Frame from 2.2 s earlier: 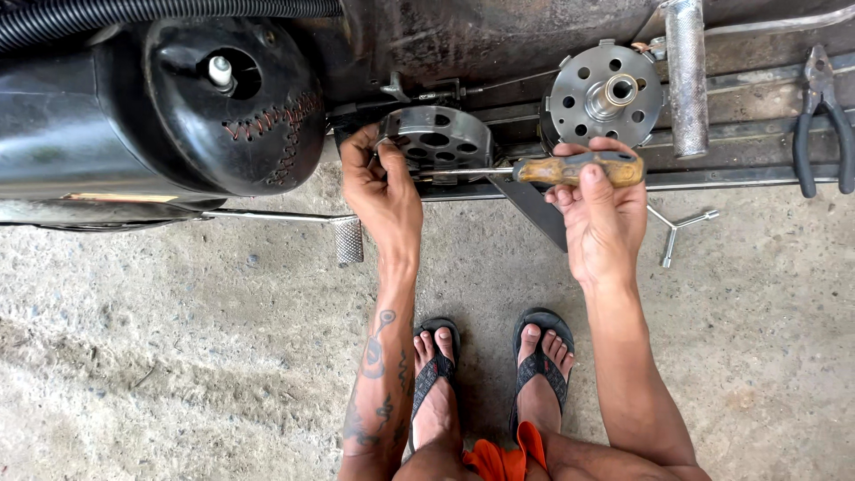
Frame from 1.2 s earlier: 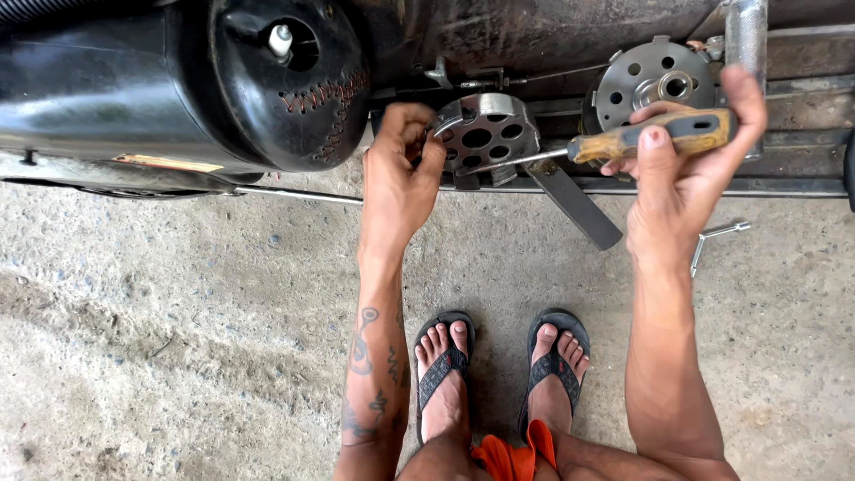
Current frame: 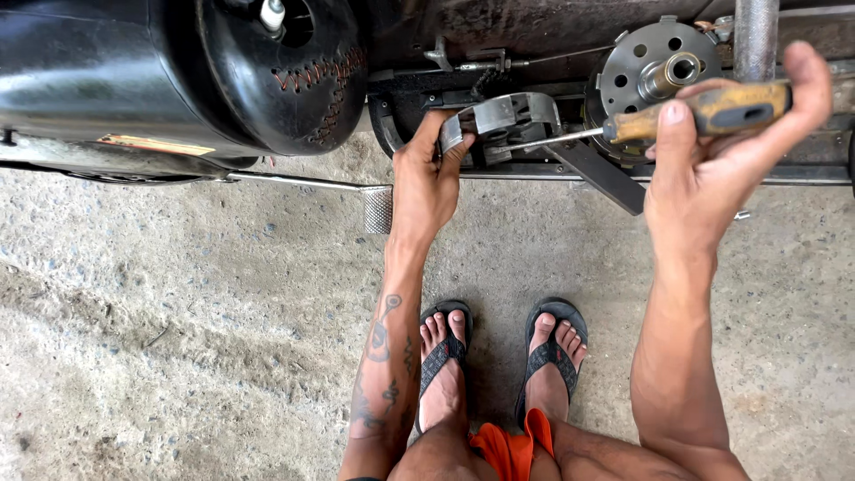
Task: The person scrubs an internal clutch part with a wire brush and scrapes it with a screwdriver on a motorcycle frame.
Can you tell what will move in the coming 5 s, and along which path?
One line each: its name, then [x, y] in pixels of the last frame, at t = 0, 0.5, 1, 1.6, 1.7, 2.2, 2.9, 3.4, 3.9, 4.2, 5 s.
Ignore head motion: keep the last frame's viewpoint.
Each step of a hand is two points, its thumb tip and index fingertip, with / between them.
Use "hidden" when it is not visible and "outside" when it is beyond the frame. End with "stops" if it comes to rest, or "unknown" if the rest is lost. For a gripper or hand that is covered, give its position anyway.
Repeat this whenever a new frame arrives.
yellow and gray handled screwdriver: [631, 127] [632, 132] [610, 130] [636, 126] [618, 126] [625, 131] [637, 130] [627, 126] [635, 123] [620, 121] [632, 121]
right hand: [681, 95]/[790, 61] [687, 98]/[782, 71] [661, 99]/[745, 68] [694, 87]/[789, 66] [673, 95]/[746, 67] [678, 92]/[764, 73] [695, 87]/[795, 65] [683, 83]/[775, 60] [694, 82]/[788, 54] [669, 84]/[754, 52] [687, 80]/[785, 52]

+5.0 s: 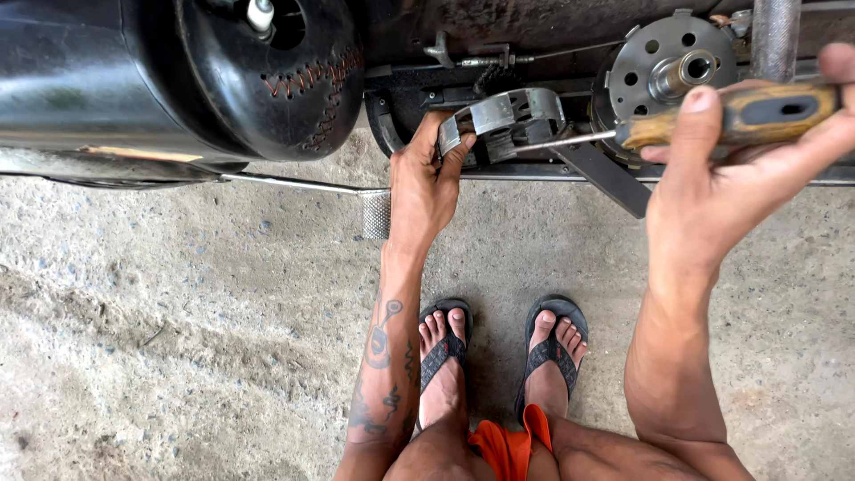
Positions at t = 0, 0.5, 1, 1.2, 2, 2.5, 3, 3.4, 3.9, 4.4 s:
yellow and gray handled screwdriver: [649, 131] [649, 133] [693, 150] [672, 149] [632, 142] [631, 136] [630, 133] [652, 134] [675, 150] [655, 150]
silver clutch basket with holes: [505, 123] [505, 123] [526, 115] [522, 110] [504, 126] [504, 125] [506, 128] [504, 129] [514, 133] [503, 114]
left hand: [469, 136]/[466, 120] [470, 136]/[466, 123] [460, 126]/[484, 99] [466, 124]/[475, 95] [443, 157]/[463, 119] [447, 146]/[461, 120] [444, 153]/[463, 125] [444, 156]/[466, 123] [463, 137]/[485, 115] [457, 127]/[456, 105]
right hand: [710, 88]/[823, 63] [708, 99]/[825, 66] [781, 121]/[784, 119] [737, 123]/[821, 126] [685, 111]/[793, 91] [685, 101]/[787, 70] [689, 98]/[784, 68] [718, 98]/[830, 78] [757, 127]/outside [716, 119]/[821, 105]

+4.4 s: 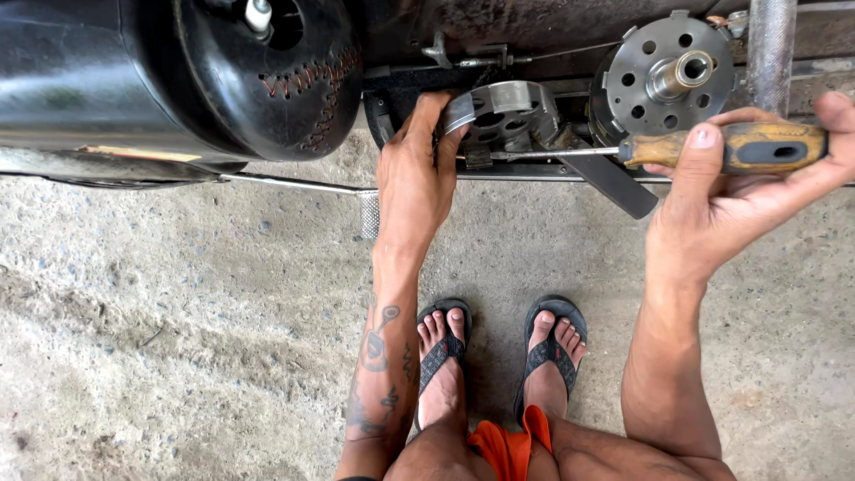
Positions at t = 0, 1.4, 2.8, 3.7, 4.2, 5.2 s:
yellow and gray handled screwdriver: [651, 151] [621, 153] [630, 151] [621, 137] [618, 139] [613, 140]
left hand: [455, 127]/[453, 106] [447, 142]/[450, 125] [452, 127]/[448, 114] stops
right hand: [711, 120]/[815, 106] [678, 129]/[768, 121] [694, 130]/[799, 122] [674, 101]/[770, 87] [676, 97]/[768, 86] [669, 111]/[743, 99]

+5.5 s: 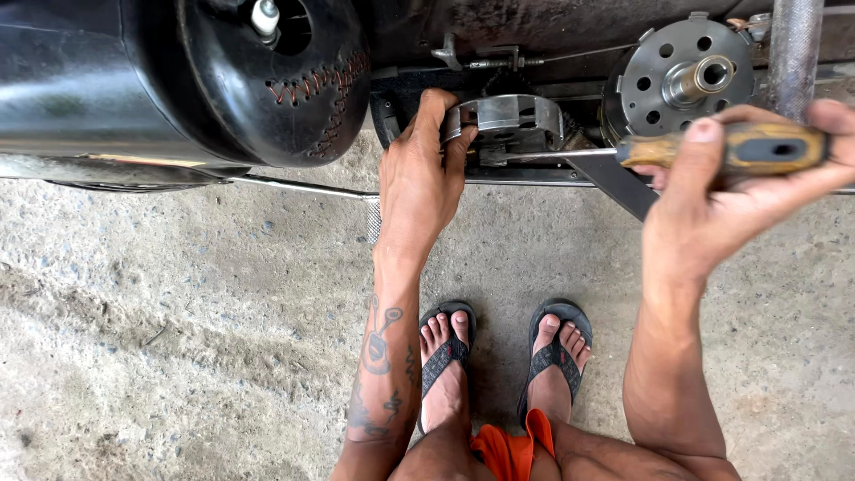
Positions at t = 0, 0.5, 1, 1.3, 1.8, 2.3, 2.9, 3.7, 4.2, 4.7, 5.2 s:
yellow and gray handled screwdriver: [648, 151] [649, 157] [706, 172] [692, 169] [665, 170] [639, 168] [623, 157] [685, 172] [640, 156] [655, 154] [647, 162]
silver clutch basket with holes: [504, 123] [504, 124] [522, 125] [519, 128] [516, 144] [508, 125] [509, 124] [519, 129] [516, 129] stops
left hand: [464, 132]/[452, 119] [464, 132]/[453, 116] [449, 148]/[480, 108] [481, 120]/[497, 107] [456, 146]/[484, 129] [471, 124]/[462, 129] [472, 125]/[464, 128] [469, 123]/[494, 101] [464, 138]/[477, 114] [467, 135]/[471, 119] [466, 133]/[470, 116]
right hand: [713, 124]/[803, 115] [716, 132]/[805, 130] [801, 154]/[816, 186] [777, 151]/[847, 164] [738, 142]/[833, 141] [700, 143]/[793, 145] [687, 133]/[769, 123] [766, 154]/outside [701, 127]/[794, 125] [724, 128]/[823, 123] [720, 140]/[814, 137]

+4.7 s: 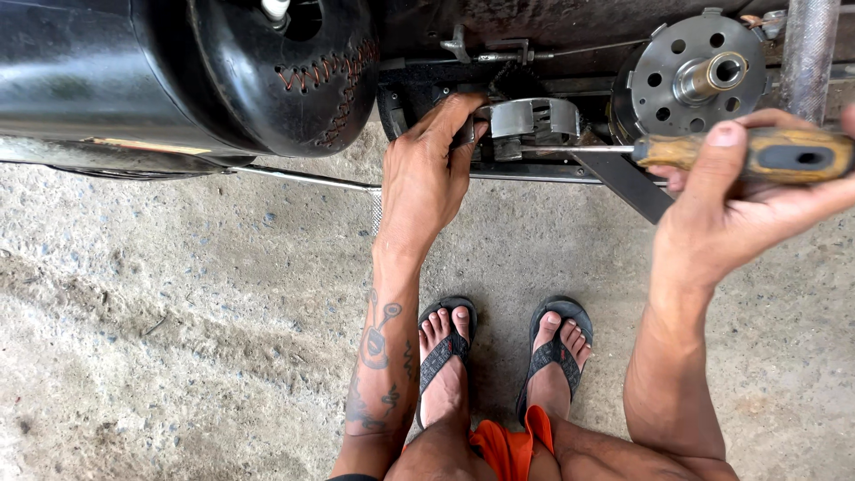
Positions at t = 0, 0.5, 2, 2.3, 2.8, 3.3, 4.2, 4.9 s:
yellow and gray handled screwdriver: [665, 151] [658, 158] [650, 167] [691, 173] [680, 174] [658, 155] [647, 155] [677, 150]
left hand: [476, 129]/[481, 112] [475, 127]/[480, 109] [467, 137]/[473, 130] [472, 135]/[485, 122] [488, 129]/[491, 111] [486, 125]/[486, 106] stops
right hand: [737, 126]/[838, 122] [733, 137]/[829, 135] [723, 146]/[804, 152] [777, 161]/outside [755, 155]/[847, 165] [723, 125]/[815, 126] [711, 129]/[791, 130] [748, 122]/[836, 120]

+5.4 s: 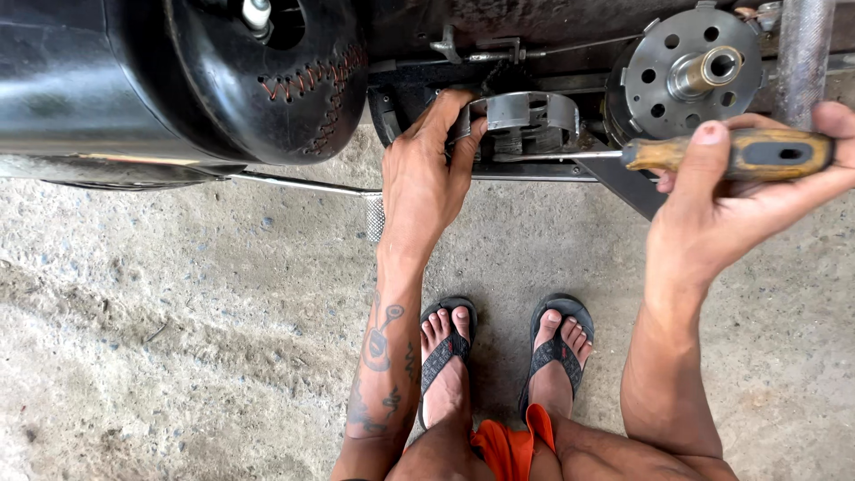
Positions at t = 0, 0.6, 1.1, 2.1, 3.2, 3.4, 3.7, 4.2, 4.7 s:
yellow and gray handled screwdriver: [655, 154] [715, 168] [685, 164] [667, 146] [680, 151] [677, 151] [675, 157] [697, 166] [673, 165]
silver clutch basket with holes: [520, 119] [522, 128] [517, 121] [516, 122] [512, 122] [513, 121] [511, 120] [503, 124] [513, 127]
left hand: [477, 121]/[473, 110] [457, 151]/[477, 109] [461, 124]/[485, 79] [458, 122]/[483, 79] [458, 126]/[476, 82] [460, 124]/[478, 81] [454, 125]/[464, 94] [461, 123]/[466, 96] [470, 146]/[495, 93]
right hand: [720, 125]/[808, 117] [815, 145]/[816, 162] [763, 143]/[831, 159] [736, 111]/[805, 130] [754, 122]/[790, 131] [754, 115]/[793, 143] [753, 127]/[765, 142] [791, 144]/[777, 155] [749, 144]/[817, 161]

